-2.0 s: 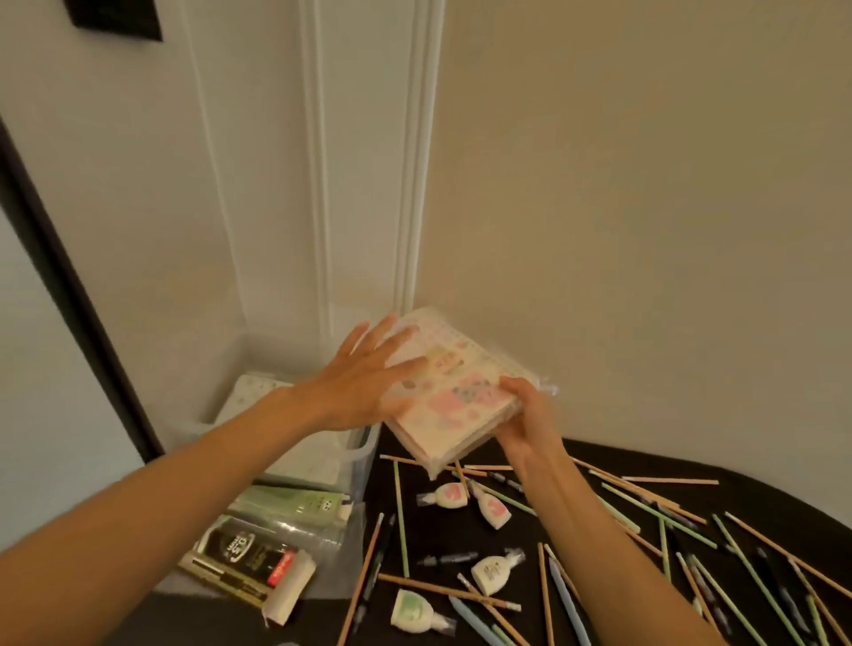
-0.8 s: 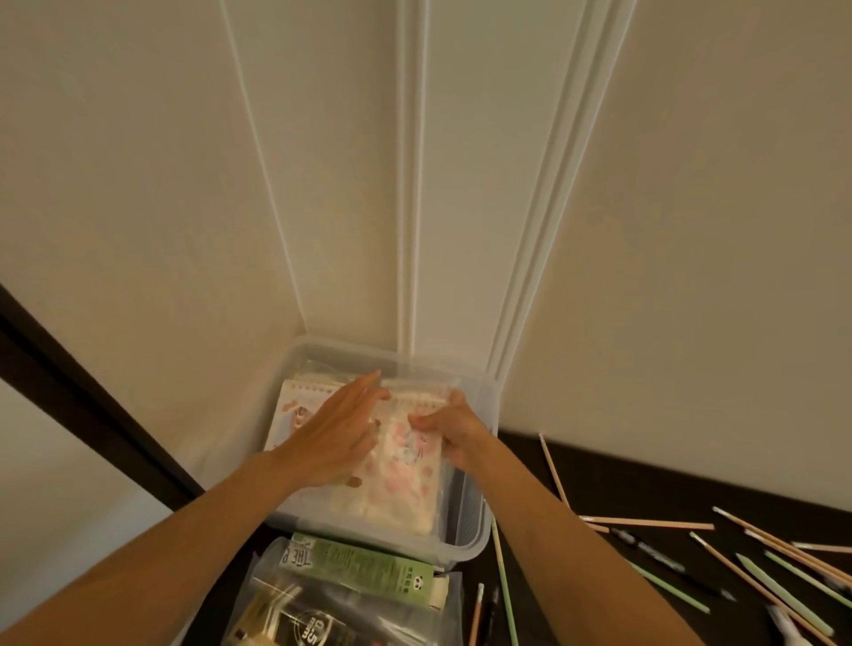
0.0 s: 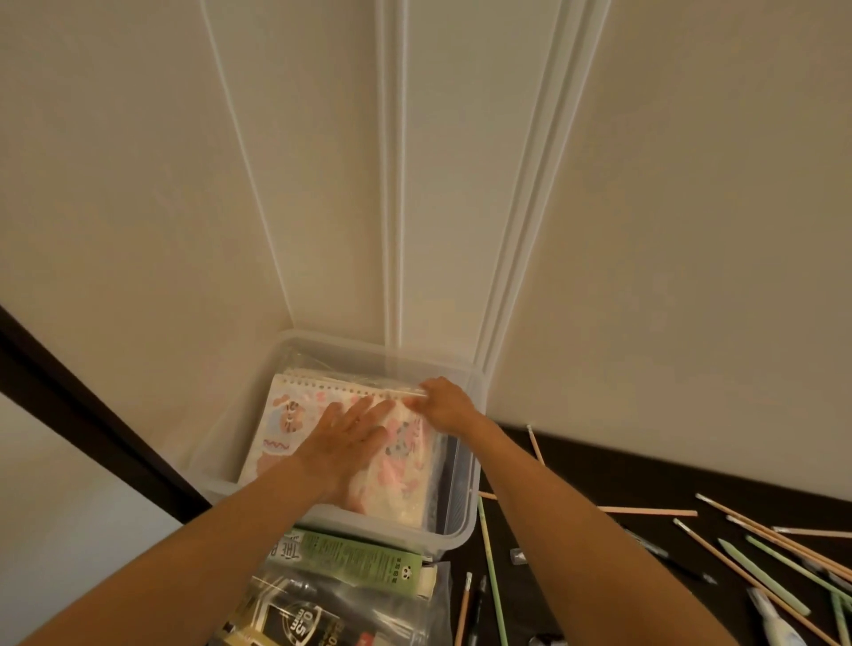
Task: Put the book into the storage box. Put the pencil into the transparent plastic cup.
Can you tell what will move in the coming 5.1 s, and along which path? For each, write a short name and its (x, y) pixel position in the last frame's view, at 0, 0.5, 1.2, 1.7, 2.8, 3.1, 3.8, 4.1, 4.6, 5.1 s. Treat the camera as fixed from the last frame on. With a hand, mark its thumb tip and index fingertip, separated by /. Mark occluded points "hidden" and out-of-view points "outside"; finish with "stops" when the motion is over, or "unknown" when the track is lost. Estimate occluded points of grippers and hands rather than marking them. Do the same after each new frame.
pastel notebook in clear plastic bag: (377, 453) (381, 456) (450, 586) hidden hidden hidden hidden hidden hidden hidden
left hand: (372, 501)/(390, 424) (414, 440)/(396, 431) (762, 595)/(753, 597) outside outside outside outside outside outside outside
right hand: (402, 397)/(418, 406) (463, 401)/(467, 371) outside outside outside outside outside outside outside outside

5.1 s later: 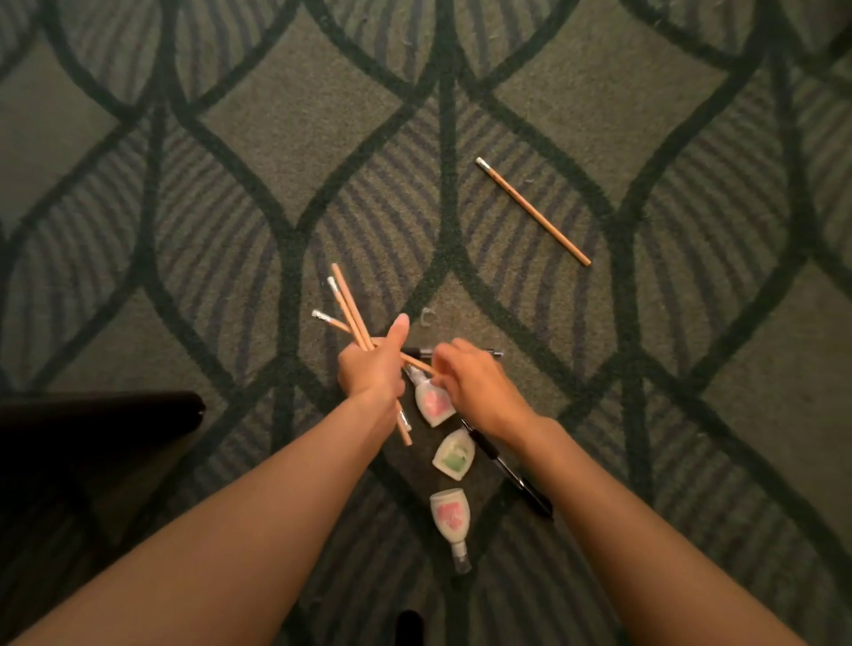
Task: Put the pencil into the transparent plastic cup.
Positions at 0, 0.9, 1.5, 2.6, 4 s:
bunch of wooden pencils: (371, 356) (447, 329) (424, 312) (427, 355) (407, 406)
wooden pencil with eraser: (379, 344) (481, 304) (427, 296) (436, 353) (413, 407)
wooden pencil with eraser: (534, 212) (534, 212) (513, 238) (430, 355) (410, 415)
black click pen: (446, 354) (446, 354) (446, 354) (428, 365) hidden
black pen: (506, 469) (506, 469) (506, 469) (484, 428) hidden
white correction bottle with pink label: (431, 400) (431, 400) (431, 400) (431, 400) (425, 444)
white correction bottle with green label: (454, 453) (454, 453) (454, 453) (454, 453) (479, 441)
left hand: (402, 322)/(397, 342) (458, 295)/(473, 329) (433, 284)/(451, 313) (453, 350)/(439, 346) (446, 422)/(416, 401)
right hand: (432, 373)/(435, 374) (496, 263)/(489, 285) (521, 282)/(534, 280) (489, 374)/(487, 399) (462, 433)/(468, 437)

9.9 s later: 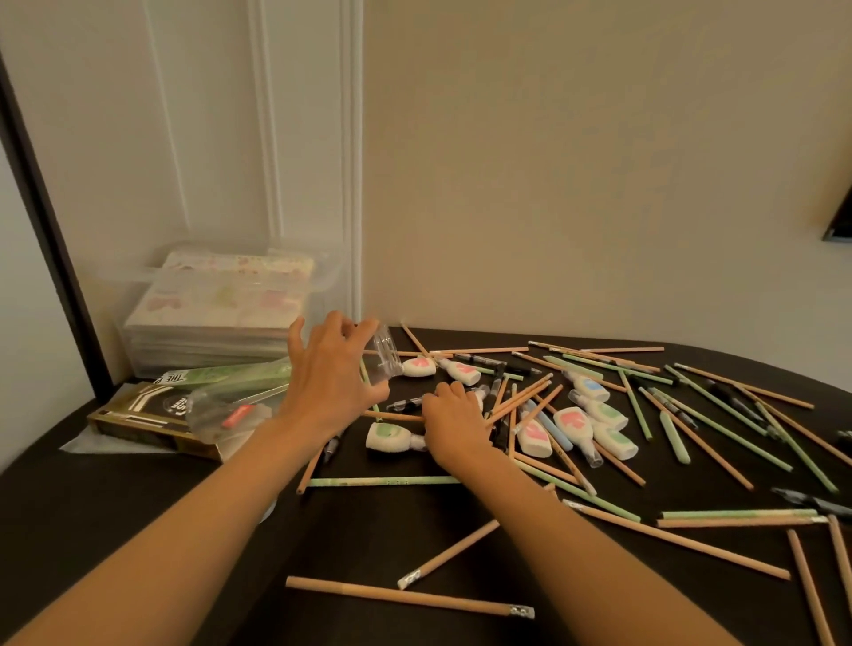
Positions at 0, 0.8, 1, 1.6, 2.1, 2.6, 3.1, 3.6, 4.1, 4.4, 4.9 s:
tall transparent plastic cup: (293, 386) (359, 399) (384, 395) (395, 405) (381, 414) (386, 409) (395, 410) (398, 396) (392, 398) (397, 396) (402, 386)
wooden pencil with eraser: (415, 418) (490, 406) (484, 410) (452, 421) (424, 418) (403, 426) (382, 433) (370, 421) (364, 420) (368, 419) (380, 412)
pair of wooden pencils: hidden hidden hidden hidden hidden (535, 404) (535, 404) (510, 405) (530, 371) (570, 349) (404, 407)
left hand: (388, 371)/(379, 312) (453, 431)/(463, 366) (475, 446)/(494, 381) (489, 453)/(506, 388) (478, 447)/(480, 381) (491, 413)/(501, 357) (482, 443)/(494, 379) (484, 387)/(489, 331) (473, 390)/(482, 334) (482, 390)/(492, 334) (498, 373)/(499, 320)
right hand: (425, 419)/(423, 398) (533, 434)/(518, 411) (532, 431)/(527, 417) (541, 402)/(541, 388) (541, 398)/(522, 377) (556, 432)/(542, 416) (536, 418)/(545, 361) (511, 371)/(530, 382) (523, 366)/(524, 372) (547, 347)/(538, 352) (533, 359)/(503, 354)

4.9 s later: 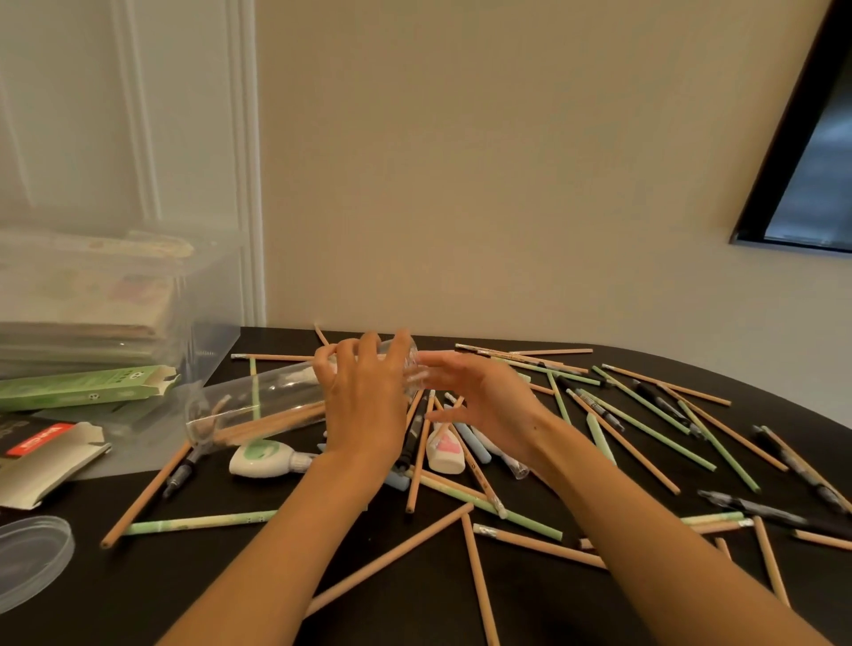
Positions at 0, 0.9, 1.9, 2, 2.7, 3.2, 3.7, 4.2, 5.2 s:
tall transparent plastic cup: (301, 394) (297, 396) (295, 398) (294, 400) (287, 401) (302, 400) (339, 410) (338, 425) (333, 404)
wooden pencil with eraser: (273, 428) (269, 428) (265, 430) (264, 431) (260, 433) (269, 430) (304, 440) (303, 466) (308, 437)
pair of wooden pencils: (286, 418) (274, 421) (270, 424) (269, 425) (265, 427) (274, 424) (308, 434) (307, 460) (309, 427)
small bundle of wooden pencils: (418, 450) (418, 450) (429, 439) (438, 415) (411, 417) (481, 381) (537, 366) (498, 348) (308, 423)
wooden pencil with eraser: (475, 466) (475, 466) (475, 466) (475, 466) (475, 466) (475, 466) (475, 466) (475, 466) (497, 427)
left hand: (404, 373)/(404, 309) (394, 375)/(393, 309) (394, 379)/(392, 313) (393, 379)/(390, 312) (387, 372)/(381, 308) (401, 382)/(402, 315) (451, 400)/(459, 330) (460, 399)/(452, 345) (449, 378)/(444, 306)
right hand: (441, 354)/(409, 350) (455, 402)/(439, 379) (422, 402)/(422, 406) (446, 381)/(442, 385) (401, 418)/(414, 420) (485, 344)/(475, 342) (554, 336)/(537, 330) (468, 342)/(459, 339) (497, 455)/(509, 440)

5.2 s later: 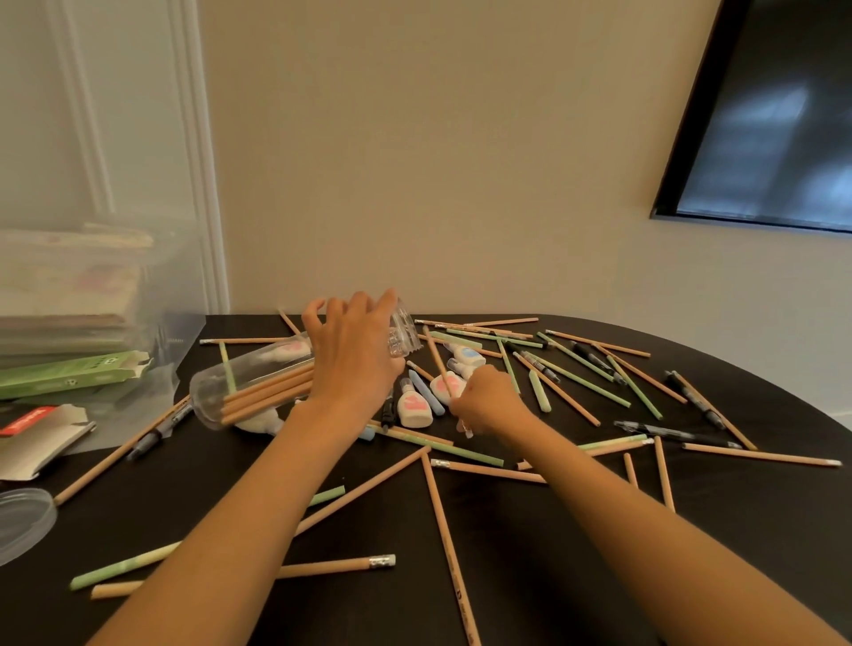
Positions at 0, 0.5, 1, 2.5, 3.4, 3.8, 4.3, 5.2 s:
tall transparent plastic cup: (304, 369) (290, 411) (260, 449) (439, 440) (326, 419) (322, 413) (325, 393) (289, 399)
wooden pencil with eraser: (284, 398) (258, 444) (222, 492) (410, 469) (298, 448) (302, 441) (303, 424) (252, 434)
pair of wooden pencils: (284, 390) (258, 436) (222, 481) (410, 459) (298, 439) (302, 432) (303, 416) (252, 426)
small bundle of wooden pencils: (284, 381) (259, 426) (224, 469) (410, 450) (301, 430) (301, 423) (306, 406) (255, 417)
wooden pencil with eraser: (446, 380) (470, 501) (469, 496) (684, 488) (514, 404) (482, 393) (490, 366) (265, 414)
wooden pencil with eraser: (450, 549) (450, 549) (462, 512) (608, 501) (482, 390) (459, 384) (475, 362) (261, 403)
pair of wooden pencils: (648, 476) (648, 476) (648, 476) (651, 486) (515, 404) (483, 389) (486, 361) (264, 407)
left hand: (403, 341)/(395, 280) (402, 380)/(395, 307) (388, 408)/(383, 330) (547, 423)/(549, 350) (434, 386)/(426, 317) (425, 370)/(408, 305) (426, 383)/(430, 310) (396, 378)/(403, 309)
right hand: (450, 406)/(460, 394) (447, 517)/(462, 532) (453, 514)/(463, 526) (642, 472)/(639, 473) (484, 425)/(469, 426) (490, 428)/(476, 436) (530, 383)/(504, 343) (455, 430)/(443, 379)

